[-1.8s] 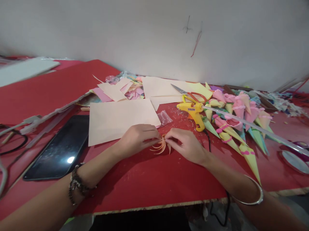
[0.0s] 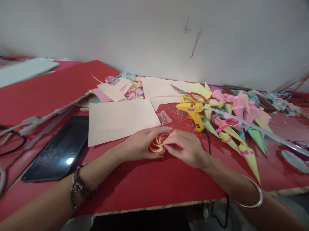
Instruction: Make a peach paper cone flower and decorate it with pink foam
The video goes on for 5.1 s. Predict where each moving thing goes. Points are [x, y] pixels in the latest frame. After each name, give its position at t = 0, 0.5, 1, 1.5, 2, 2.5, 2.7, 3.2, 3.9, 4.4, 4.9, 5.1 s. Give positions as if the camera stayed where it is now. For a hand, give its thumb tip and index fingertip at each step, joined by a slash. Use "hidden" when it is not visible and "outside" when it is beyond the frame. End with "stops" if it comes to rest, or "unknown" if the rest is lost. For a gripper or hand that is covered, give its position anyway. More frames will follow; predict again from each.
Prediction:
left hand: [162, 155]/[170, 133] [160, 152]/[161, 152] [159, 153]/[156, 153] [160, 152]/[156, 154] [158, 152]/[157, 154] [158, 152]/[157, 153] [158, 152]/[157, 152] [159, 151]/[158, 153] [158, 151]/[157, 152] [158, 150]/[156, 152] [159, 147]/[159, 146] [159, 145]/[159, 144]
right hand: [166, 147]/[164, 149] [167, 147]/[163, 145] [165, 149]/[162, 148] [166, 148]/[162, 148] [170, 143]/[163, 145] [168, 143]/[166, 144] [167, 144]/[167, 145] [171, 137]/[168, 139] [172, 138]/[173, 146] [173, 137]/[174, 146] [169, 139]/[167, 142] [170, 139]/[176, 147]

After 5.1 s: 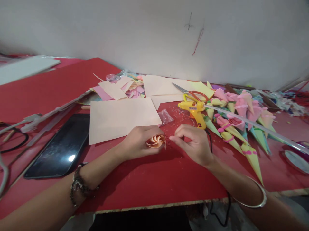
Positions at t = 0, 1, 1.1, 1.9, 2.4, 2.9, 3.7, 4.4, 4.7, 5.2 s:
left hand: [160, 144]/[160, 142] [160, 147]/[157, 149] [160, 147]/[157, 149] [161, 147]/[161, 146] [161, 147]/[161, 146] [161, 147]/[161, 146] [160, 148]/[157, 149] [162, 145]/[161, 143] [162, 144]/[161, 141] [162, 144]/[161, 144]
right hand: [171, 138]/[177, 146] [170, 147]/[164, 148] [170, 146]/[165, 147] [175, 135]/[175, 138] [175, 132]/[171, 137] [172, 135]/[169, 141] [167, 147]/[162, 147] [166, 146]/[164, 143] stops

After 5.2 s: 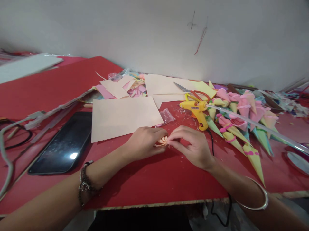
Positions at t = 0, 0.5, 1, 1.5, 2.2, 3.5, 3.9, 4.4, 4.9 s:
left hand: [164, 143]/[162, 143] [167, 145]/[164, 143] [163, 145]/[160, 146] [163, 146]/[160, 147] [167, 144]/[167, 142] [167, 139]/[165, 141] [166, 140]/[165, 143] [164, 143]/[167, 137] [161, 140]/[164, 133]
right hand: [169, 143]/[167, 143] [168, 149]/[166, 140] [170, 144]/[167, 146] [171, 146]/[166, 146] [175, 135]/[174, 137] [174, 131]/[172, 134] [179, 130]/[171, 130] [173, 140]/[164, 136] [170, 142]/[166, 142]

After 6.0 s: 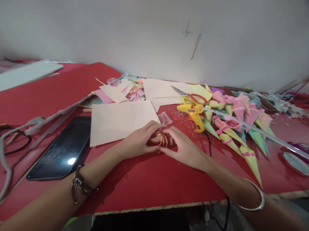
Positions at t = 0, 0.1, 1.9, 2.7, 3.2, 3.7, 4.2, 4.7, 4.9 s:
peach paper cone: hidden hidden hidden hidden [148, 129] [151, 141] [161, 148] [152, 149] [146, 131]
large peach paper sheet: [124, 121] [124, 121] hidden [127, 115] stops
right hand: [162, 149]/[159, 134] [162, 149]/[160, 134] [164, 146]/[161, 135] [162, 144]/[160, 131] [161, 165]/[157, 135] [162, 161]/[154, 153] [158, 171]/[154, 165] [161, 160]/[148, 153] [181, 155]/[172, 149]

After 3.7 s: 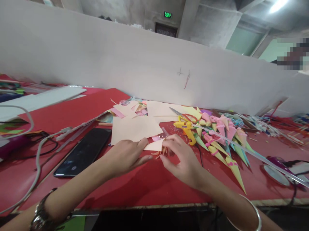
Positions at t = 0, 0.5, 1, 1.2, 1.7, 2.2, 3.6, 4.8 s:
peach paper cone: [154, 146] [162, 152] [155, 153] [151, 139] [147, 127] [144, 129] [148, 137] [148, 135]
yellow hot glue gun: [186, 128] [186, 128] [186, 128] [186, 128] [185, 127] [186, 118] [175, 131] [180, 128]
left hand: [152, 155]/[143, 149] [154, 155]/[145, 153] [151, 154]/[147, 156] [148, 142]/[143, 143] [148, 130]/[145, 133] [142, 132]/[142, 132] [147, 136]/[148, 134] [144, 136]/[147, 134]
right hand: [163, 157]/[158, 150] [160, 167]/[157, 165] [162, 161]/[152, 156] [176, 158]/[170, 154] [189, 137]/[189, 134] [184, 127]/[188, 126] [176, 143]/[179, 142] [182, 139]/[184, 138]

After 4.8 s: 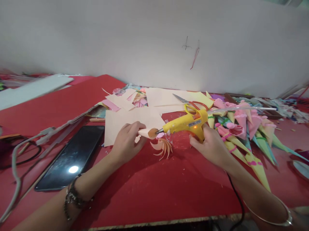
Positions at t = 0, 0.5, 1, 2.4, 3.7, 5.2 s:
left hand: [142, 135]/[145, 132] [144, 135]/[146, 135] [144, 139]/[147, 134] [147, 144]/[148, 141] [143, 136]/[144, 134] [142, 134]/[145, 131]

